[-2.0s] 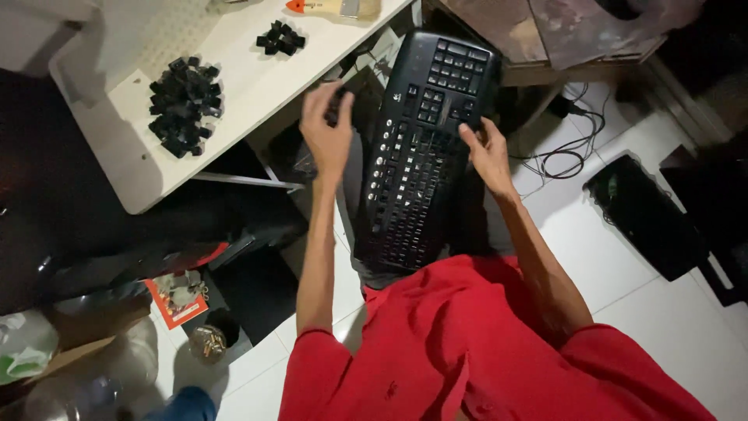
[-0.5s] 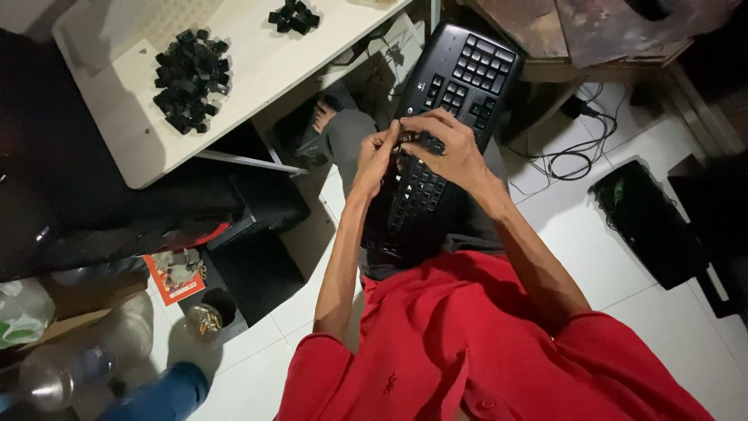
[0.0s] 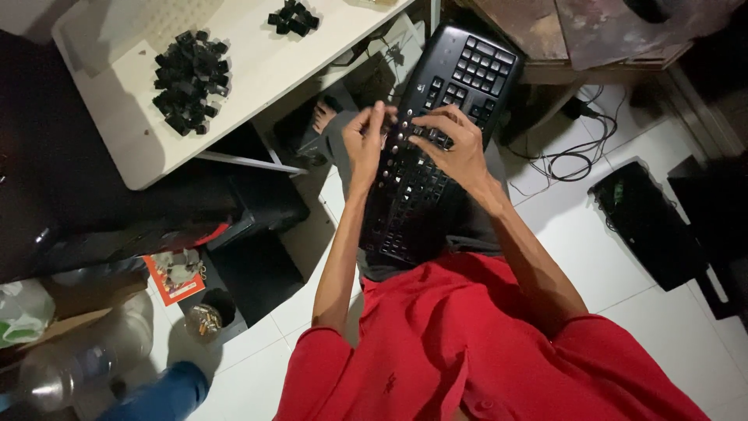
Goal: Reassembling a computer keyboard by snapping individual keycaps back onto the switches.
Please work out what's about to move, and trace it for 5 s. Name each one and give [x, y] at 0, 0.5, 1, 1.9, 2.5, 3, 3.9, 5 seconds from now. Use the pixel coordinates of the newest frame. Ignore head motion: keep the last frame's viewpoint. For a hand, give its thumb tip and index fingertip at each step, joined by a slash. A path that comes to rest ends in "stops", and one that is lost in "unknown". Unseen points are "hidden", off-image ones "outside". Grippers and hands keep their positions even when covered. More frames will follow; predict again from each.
black computer keyboard: [437, 145] [437, 148] [438, 146] [420, 148] [419, 148] [417, 153] [415, 157] [416, 160]
black keycap: [411, 130] [423, 121] [441, 113] [414, 113] [420, 115] hidden hidden hidden
left hand: [381, 106]/[391, 109] [421, 95]/[406, 91] [423, 102]/[423, 100] [402, 118]/[397, 125] [412, 124]/[405, 127] [428, 127]/[412, 120] [430, 133]/[415, 126] [431, 135]/[415, 127]
right hand: [413, 134]/[413, 119] [428, 125]/[426, 114] [442, 121]/[443, 105] [419, 118]/[418, 106] [424, 122]/[424, 110] [430, 124]/[432, 112] [429, 131]/[435, 121] [433, 133]/[434, 125]

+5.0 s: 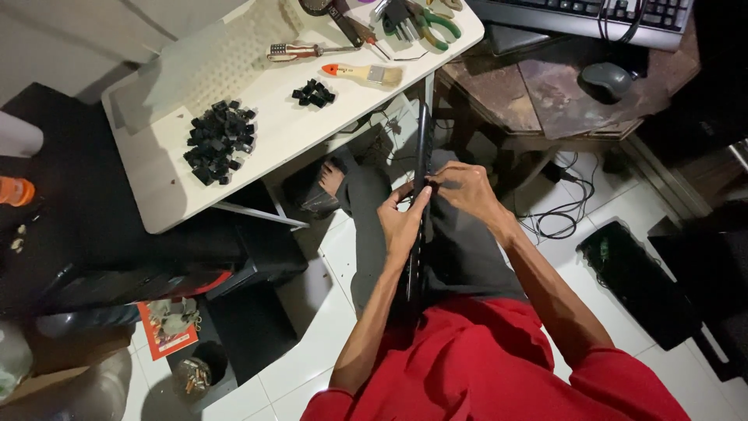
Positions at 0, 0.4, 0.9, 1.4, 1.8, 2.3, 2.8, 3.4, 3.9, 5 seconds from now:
black computer keyboard: [418, 210] [419, 210] [419, 209] [419, 209] [414, 213] [418, 209] [415, 221] [412, 229] [411, 227] [417, 221]
black keycap: hidden hidden hidden hidden hidden hidden hidden [326, 104] [339, 107] [416, 158]
left hand: [431, 189]/[417, 183] [431, 188]/[415, 184] [429, 188]/[415, 183] [429, 190]/[416, 186] [414, 190]/[407, 186] [390, 165]/[390, 175] [364, 134]/[363, 132] [329, 109]/[328, 102] [332, 106]/[337, 110] [407, 158]/[405, 167]
right hand: [432, 188]/[433, 181] [431, 185]/[430, 183] [434, 186]/[429, 180] [432, 186]/[429, 181] [419, 184]/[422, 175] [463, 160]/[464, 158] [473, 193]/[476, 205] [483, 202]/[497, 230] [486, 184]/[487, 203] [414, 161]/[420, 149]

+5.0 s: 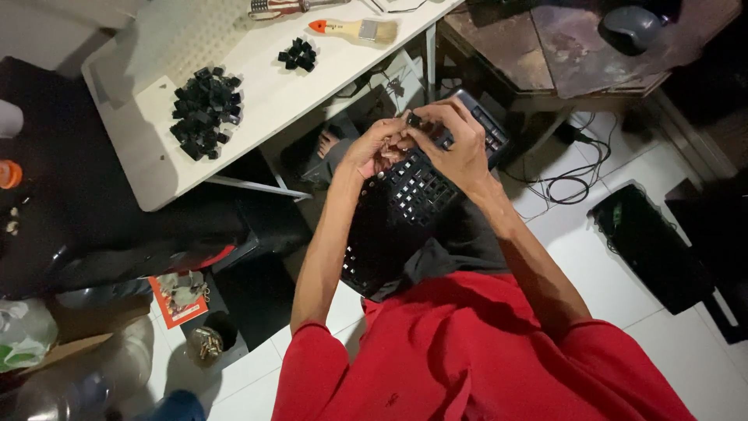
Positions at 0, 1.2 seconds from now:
black keycap: [414, 120] [441, 163]
left hand: [406, 121]/[405, 131] [394, 156]/[387, 148]
right hand: [411, 125]/[418, 111] [441, 171]/[445, 159]

